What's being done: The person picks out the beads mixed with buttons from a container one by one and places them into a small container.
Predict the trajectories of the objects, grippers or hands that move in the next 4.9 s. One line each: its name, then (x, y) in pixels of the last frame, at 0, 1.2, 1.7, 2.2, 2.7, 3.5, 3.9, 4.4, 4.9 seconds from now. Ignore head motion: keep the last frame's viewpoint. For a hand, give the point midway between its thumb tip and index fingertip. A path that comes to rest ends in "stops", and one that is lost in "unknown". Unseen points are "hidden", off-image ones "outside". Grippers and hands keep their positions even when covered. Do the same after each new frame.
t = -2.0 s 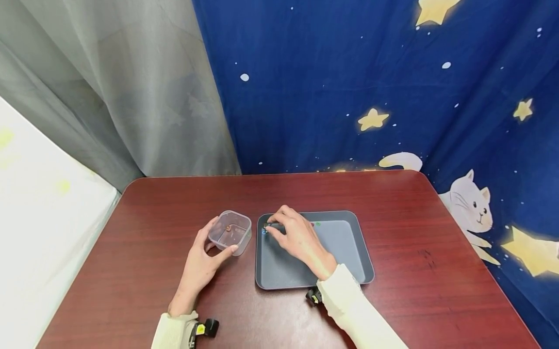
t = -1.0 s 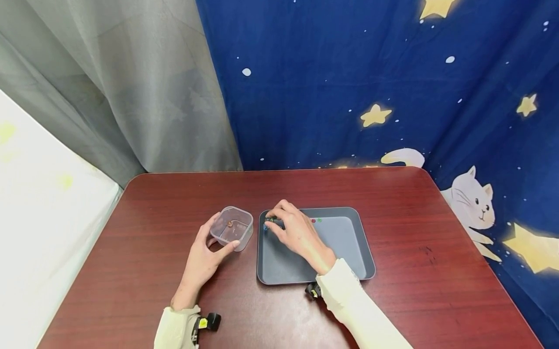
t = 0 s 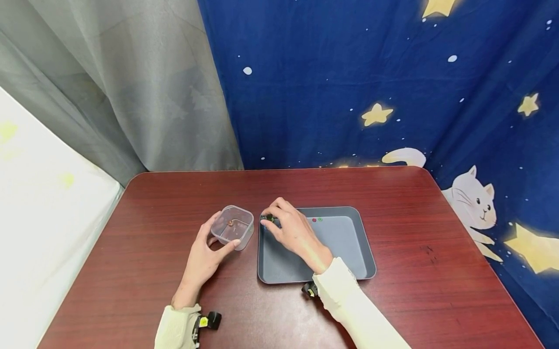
small green glass bead: (262, 217) (254, 219) (250, 220) (247, 221) (245, 223) (245, 223) (245, 223) (234, 229) (222, 236)
right hand: (256, 220) (247, 223) (243, 223) (241, 225) (238, 226) (239, 227) (240, 227) (241, 226) (249, 222)

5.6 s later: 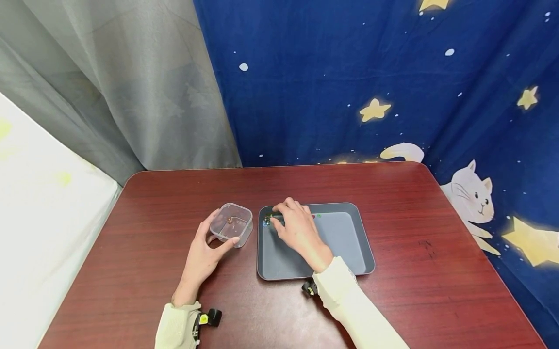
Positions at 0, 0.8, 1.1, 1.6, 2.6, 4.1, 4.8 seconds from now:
right hand: (267, 216) (279, 219) (280, 219) (280, 221) (283, 224) (280, 223) (273, 215)

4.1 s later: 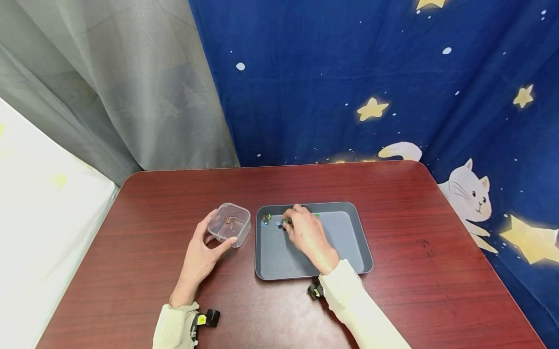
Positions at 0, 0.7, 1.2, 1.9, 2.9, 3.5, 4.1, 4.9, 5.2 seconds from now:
green and white glass bead: (285, 221) (277, 214) (271, 212) (264, 211) (261, 212) (257, 211) (253, 212) (248, 214) (246, 214)
right hand: (278, 223) (271, 215) (265, 213) (258, 213) (253, 214) (250, 213) (246, 214) (240, 216) (238, 217)

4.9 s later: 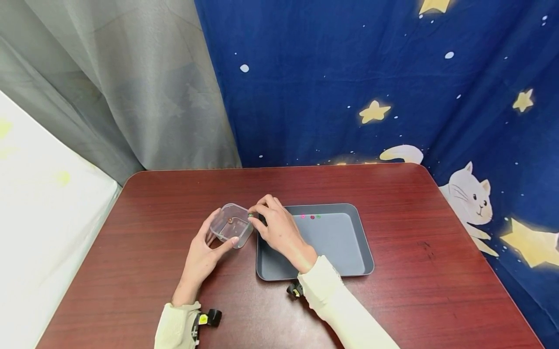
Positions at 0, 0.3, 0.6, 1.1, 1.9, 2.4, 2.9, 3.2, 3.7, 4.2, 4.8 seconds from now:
green and white glass bead: (251, 215) (249, 215) (247, 216) (247, 218) (225, 230) stops
right hand: (243, 217) (241, 218) (239, 219) (240, 221) (241, 221) (244, 219) (252, 216) (257, 216) (265, 217) (266, 219) (264, 221)

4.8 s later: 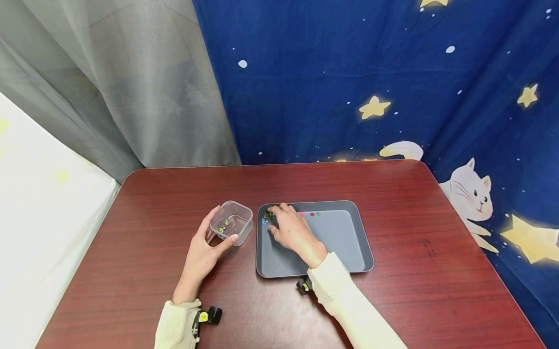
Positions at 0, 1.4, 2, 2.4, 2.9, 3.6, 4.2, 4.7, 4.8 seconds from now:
yellow-green glass bead: (271, 215) (271, 215) (271, 218) (273, 221) (275, 222) (266, 217) (263, 214) stops
right hand: (263, 219) (265, 222) (266, 223) (267, 225) (267, 227) (260, 220) (257, 217) (252, 217) (252, 217)

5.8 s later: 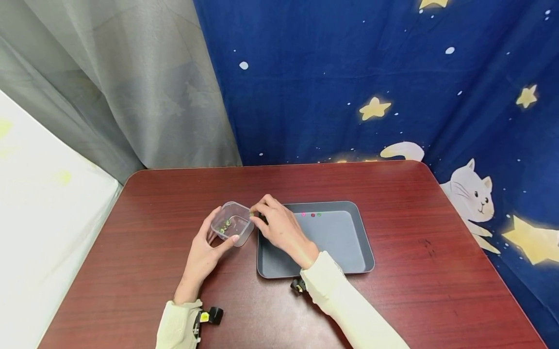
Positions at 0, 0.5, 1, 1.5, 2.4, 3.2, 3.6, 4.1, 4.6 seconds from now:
yellow-green glass bead: (252, 214) (249, 215) (249, 216) (223, 225) stops
right hand: (244, 217) (242, 219) (243, 219) (243, 220) (247, 218) (258, 217) (262, 218) (264, 220) (263, 223)

